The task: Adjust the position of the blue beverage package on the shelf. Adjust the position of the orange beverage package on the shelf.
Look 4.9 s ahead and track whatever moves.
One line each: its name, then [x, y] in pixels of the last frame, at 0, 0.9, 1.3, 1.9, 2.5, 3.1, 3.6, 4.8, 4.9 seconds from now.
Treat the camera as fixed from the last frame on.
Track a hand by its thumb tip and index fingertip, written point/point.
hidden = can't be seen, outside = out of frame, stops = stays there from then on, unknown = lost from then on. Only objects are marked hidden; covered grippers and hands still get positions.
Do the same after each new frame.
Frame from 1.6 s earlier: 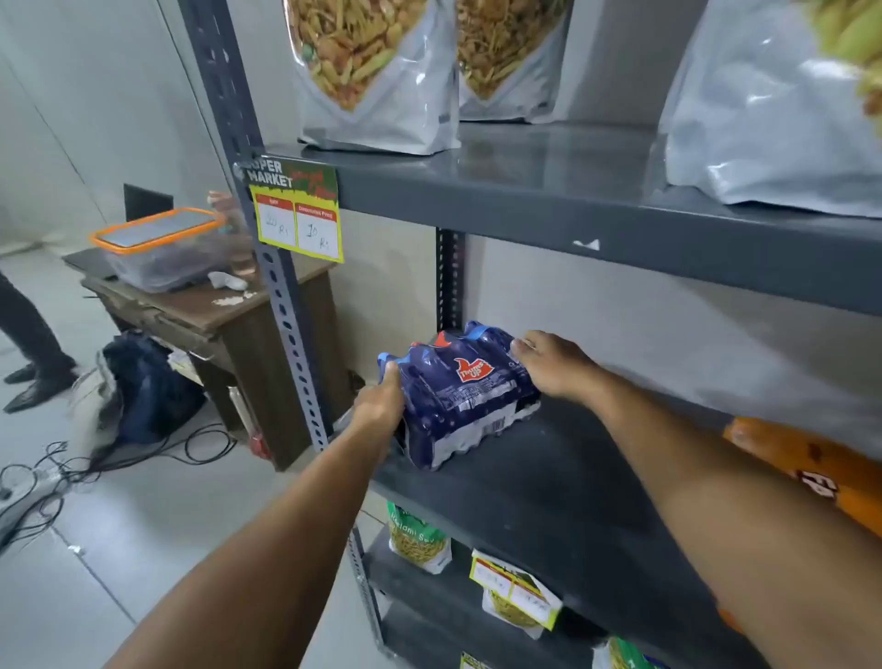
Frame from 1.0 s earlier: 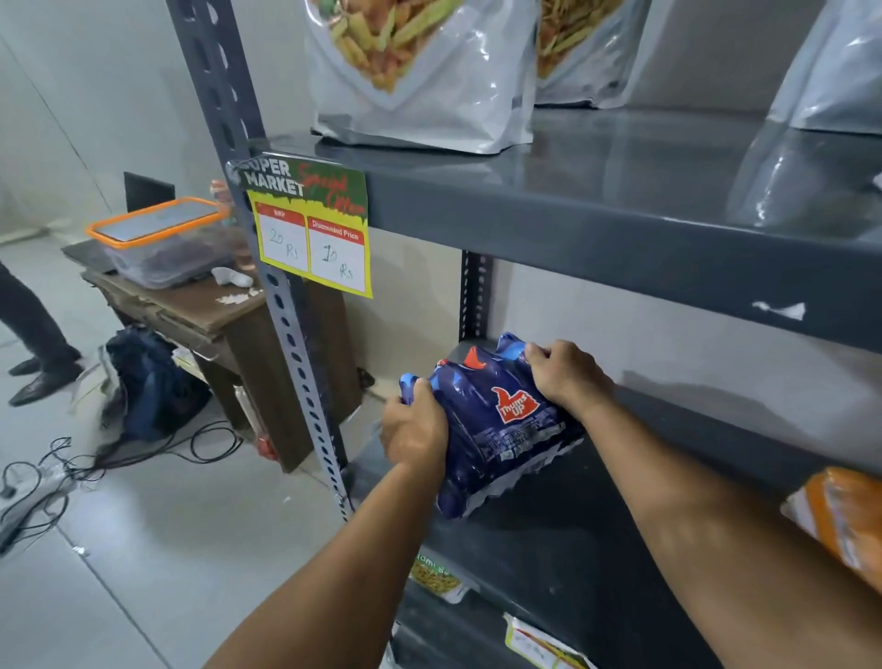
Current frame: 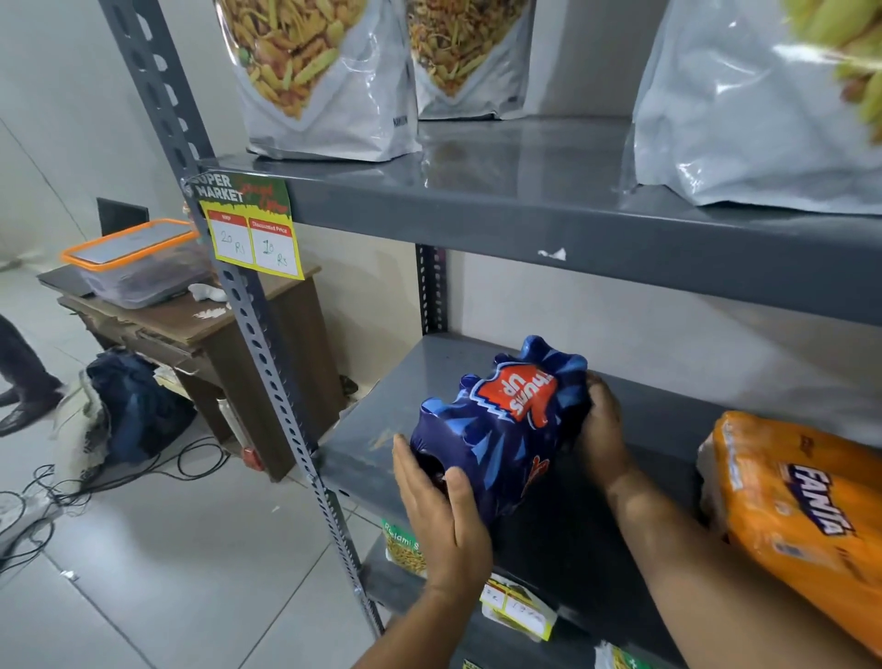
blue Thums Up bottle pack: [502, 425] [502, 430] [500, 436] [464, 420] [394, 413] stops
orange Fanta bottle pack: [802, 513] [802, 513] [802, 513] [802, 513] [802, 513] [840, 555] [823, 524] [790, 503] [780, 498]
left hand: [448, 467]/[401, 435] [479, 451]/[467, 419] [420, 313]/[453, 346] [372, 341]/[406, 364] [347, 309]/[356, 319] [796, 502]/[781, 510] [776, 517]/[721, 467] [641, 420]/[689, 429] [641, 419]/[690, 429]
right hand: [582, 377]/[556, 378] [464, 330]/[454, 337] [563, 432]/[564, 413] [529, 387]/[511, 384] [517, 394]/[535, 374] outside outside/[875, 476] outside outside/[869, 445]

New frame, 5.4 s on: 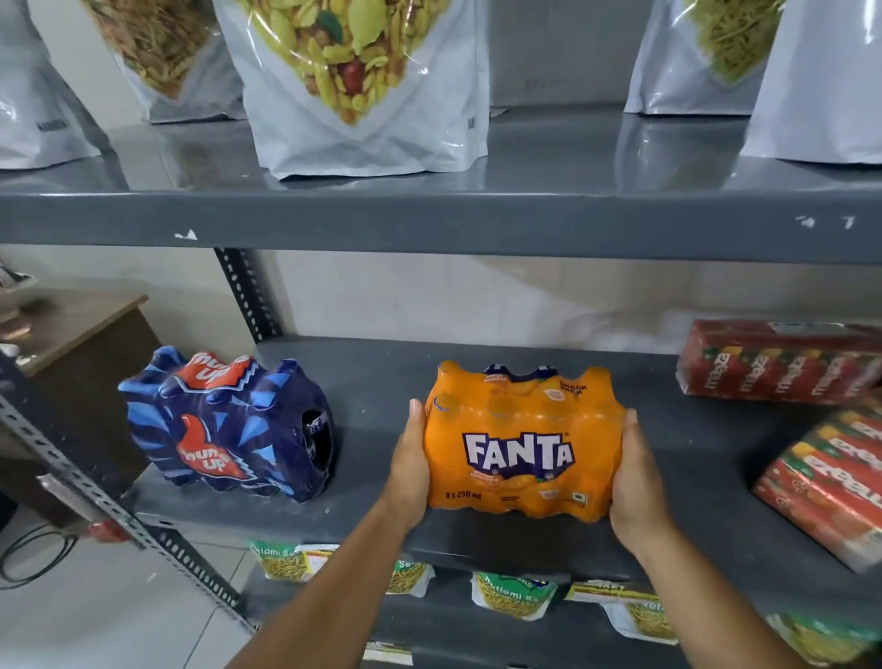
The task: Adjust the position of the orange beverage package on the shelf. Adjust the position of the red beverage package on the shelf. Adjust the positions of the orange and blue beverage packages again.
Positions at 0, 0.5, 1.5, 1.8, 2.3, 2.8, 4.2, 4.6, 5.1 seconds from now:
orange Fanta bottle pack: [522, 441] [520, 450] [545, 453] [545, 453] [545, 453] [545, 453] [545, 453] [527, 450] [575, 466]
red Maaza carton pack: [831, 483] [831, 483] [866, 477] [849, 470] outside [872, 492] [869, 517] stops
left hand: [420, 402]/[463, 413] [414, 391]/[455, 404] [832, 486]/[839, 492] [832, 486]/[824, 471] outside/[844, 480] [860, 461]/[837, 456] [640, 539]/[567, 476] [406, 396]/[458, 412] [454, 414]/[498, 427]
right hand: [628, 409]/[585, 400] [630, 414]/[600, 406] outside outside outside outside outside [635, 413]/[592, 406] [683, 436]/[648, 434]

